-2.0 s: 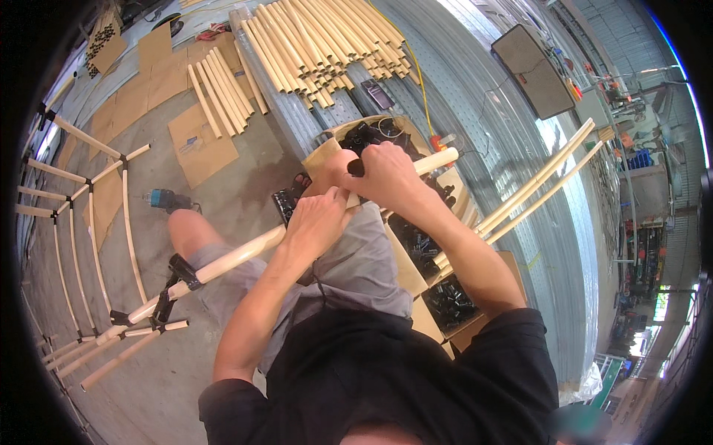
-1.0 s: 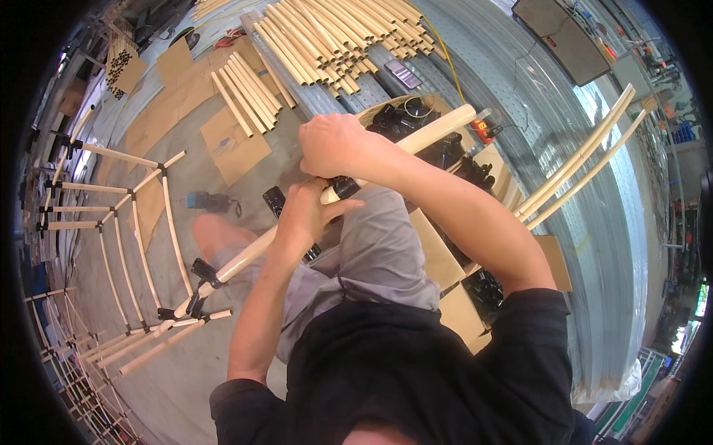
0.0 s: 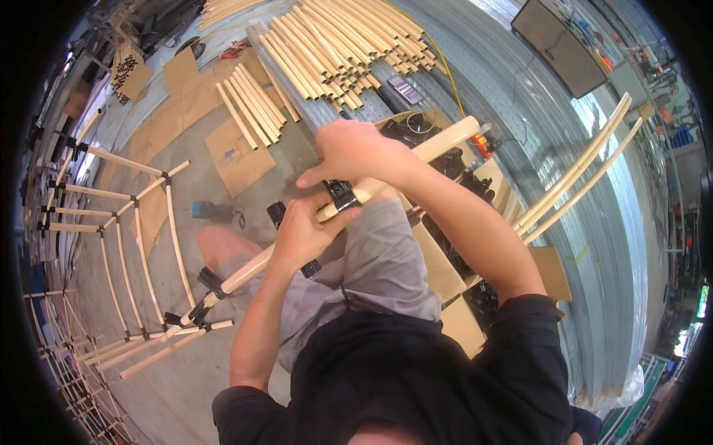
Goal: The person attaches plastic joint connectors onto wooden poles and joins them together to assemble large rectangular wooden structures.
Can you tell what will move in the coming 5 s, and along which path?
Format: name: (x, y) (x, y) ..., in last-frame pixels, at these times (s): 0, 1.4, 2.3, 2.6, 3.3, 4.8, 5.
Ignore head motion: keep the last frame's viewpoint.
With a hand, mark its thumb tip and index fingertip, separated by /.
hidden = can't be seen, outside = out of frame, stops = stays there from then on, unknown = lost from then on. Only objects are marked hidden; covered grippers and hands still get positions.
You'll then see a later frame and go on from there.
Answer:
long wooden pole with black connectors: (263, 260) (266, 266) (281, 267) (285, 267) (265, 277) (273, 285) (270, 286)
black plastic single-socket connector: (341, 195) (341, 215) (339, 227) (337, 231) (374, 231) (386, 247) (384, 254)
left hand: (354, 212)/(342, 204) (340, 211)/(346, 201) (338, 230)/(343, 210) (336, 238)/(341, 216) (364, 235)/(370, 214) (374, 257)/(382, 233) (376, 265)/(383, 240)
right hand: (308, 183)/(333, 158) (357, 221)/(347, 213) (352, 219)/(342, 228) (351, 222)/(334, 232) (384, 225)/(366, 221) (400, 249)/(382, 239) (394, 252)/(377, 248)

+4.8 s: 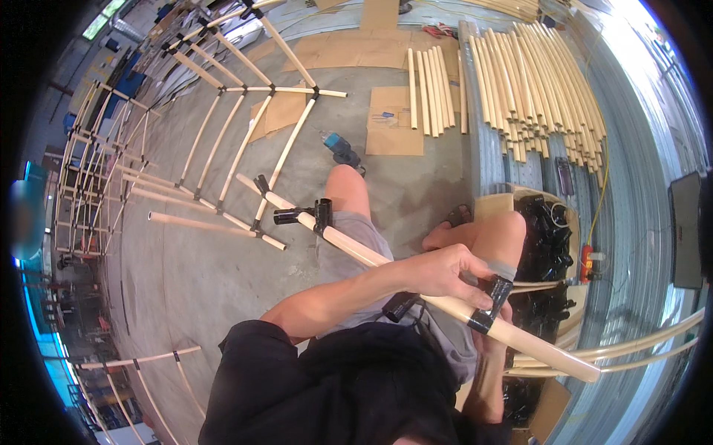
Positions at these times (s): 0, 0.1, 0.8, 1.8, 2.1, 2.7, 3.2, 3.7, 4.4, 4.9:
long wooden pole with black connectors: (377, 260) (374, 259) (415, 270) (396, 289) (374, 293) (361, 280) (368, 260) (359, 240) (360, 234) (351, 238)
black plastic single-socket connector: (490, 303) (485, 307) (429, 255) (452, 267) (453, 280) (446, 273) (450, 258) (445, 246) (463, 255) (461, 255)
black plastic double-socket connector: hidden hidden hidden hidden hidden hidden (542, 333) (539, 287) (555, 288) (554, 299)
left hand: (485, 307)/(500, 292) (481, 315)/(497, 298) (432, 255)/(435, 242) (446, 294)/(451, 255) (452, 311)/(453, 268) (441, 303)/(454, 259) (445, 288)/(451, 250) (445, 274)/(449, 233) (456, 280)/(461, 235) (454, 283)/(454, 239)
right hand: (494, 311)/(486, 291) (489, 310)/(477, 296) (510, 353)/(501, 351) (487, 425)/(482, 424) (485, 436)/(479, 433) outside (535, 332)/(536, 332) (525, 289)/(528, 289) (538, 303)/(540, 295) (540, 299)/(542, 286)

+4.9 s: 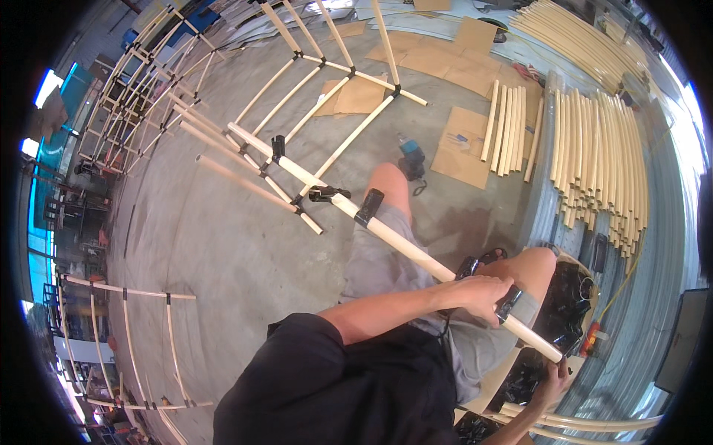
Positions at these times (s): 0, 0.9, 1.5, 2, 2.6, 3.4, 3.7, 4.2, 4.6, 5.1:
long wooden pole with black connectors: (412, 251) (437, 260) (435, 258) (442, 256) (431, 249) (424, 256) (420, 261) (428, 260) (413, 246) (410, 240)
black plastic single-socket connector: (508, 301) (488, 294) (486, 295) (499, 300) (511, 294) (519, 298) (526, 311) (539, 309) stops
black plastic double-socket connector: (563, 365) (563, 348) (556, 348) (541, 330) (553, 329) (570, 320) (547, 338) (539, 336) (517, 345) (505, 320)
black plastic multi-way corner connector: hidden hidden hidden hidden hidden hidden hidden (606, 340) (427, 206) (400, 208)
left hand: (494, 326)/(506, 285) (485, 319)/(510, 279) (483, 316)/(509, 280) (497, 325)/(520, 286) (412, 251)/(424, 233) (420, 267)/(425, 256) (426, 272)/(426, 262) (456, 283)/(454, 257) (388, 225)/(413, 221) (384, 207)/(393, 208)
right hand: (553, 361)/(557, 350) (545, 363)/(559, 360) (537, 357)/(557, 349) (511, 338)/(537, 329) (516, 330)/(541, 321) (535, 362)/(530, 365) (537, 363)/(534, 366) (610, 359)/(619, 350) (453, 231)/(454, 211) (426, 238)/(428, 220)

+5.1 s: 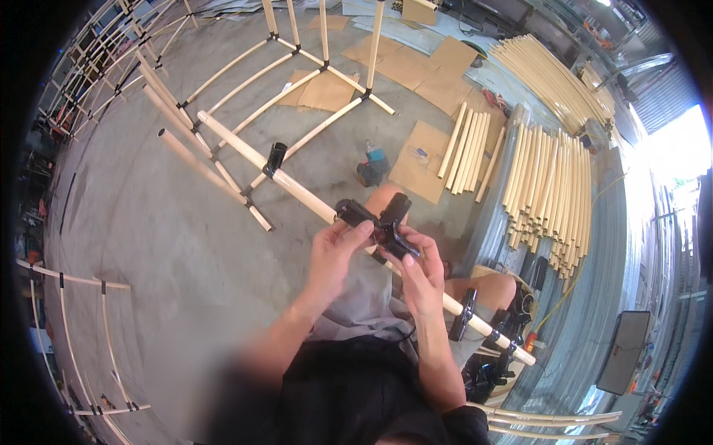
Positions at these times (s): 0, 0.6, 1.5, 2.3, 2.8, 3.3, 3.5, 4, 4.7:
long wooden pole with black connectors: (392, 265) (392, 265) (392, 265) (392, 265) (389, 261) (398, 270) (404, 276) (407, 273) (413, 286)
black plastic single-socket connector: (497, 326) (497, 326) (497, 326) (497, 326) (472, 310) hidden hidden hidden hidden
black plastic double-socket connector: (508, 353) (508, 353) (508, 353) (508, 353) (495, 341) hidden hidden hidden hidden
black plastic multi-way corner connector: (381, 226) (386, 229) (379, 233) (363, 241) (196, 123) (200, 123) (204, 123) (197, 99) (192, 96)
left hand: (365, 223)/(372, 224) (375, 220)/(379, 224) (372, 243)/(374, 224) (349, 251)/(358, 221) (201, 132)/(195, 127) (199, 112)/(197, 119) (201, 111)/(202, 114) (198, 99)/(201, 99) (189, 87)/(189, 91)
right hand: (406, 257)/(407, 239) (397, 254)/(401, 243) (382, 269)/(396, 252) (378, 233)/(379, 228) (417, 297)/(430, 286) (439, 313)/(451, 300) (441, 317)/(453, 304) (458, 324)/(467, 310) (462, 340)/(475, 323)

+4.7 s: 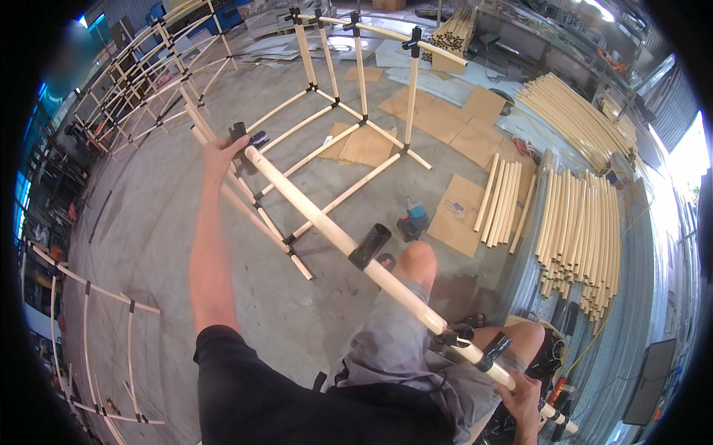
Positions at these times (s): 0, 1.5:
long wooden pole with black connectors: (451, 337) (389, 341)
black plastic multi-way corner connector: (246, 146) (233, 128)
left hand: (243, 137)/(242, 140) (228, 138)/(226, 126)
right hand: (494, 387)/(508, 370) (407, 392)/(424, 391)

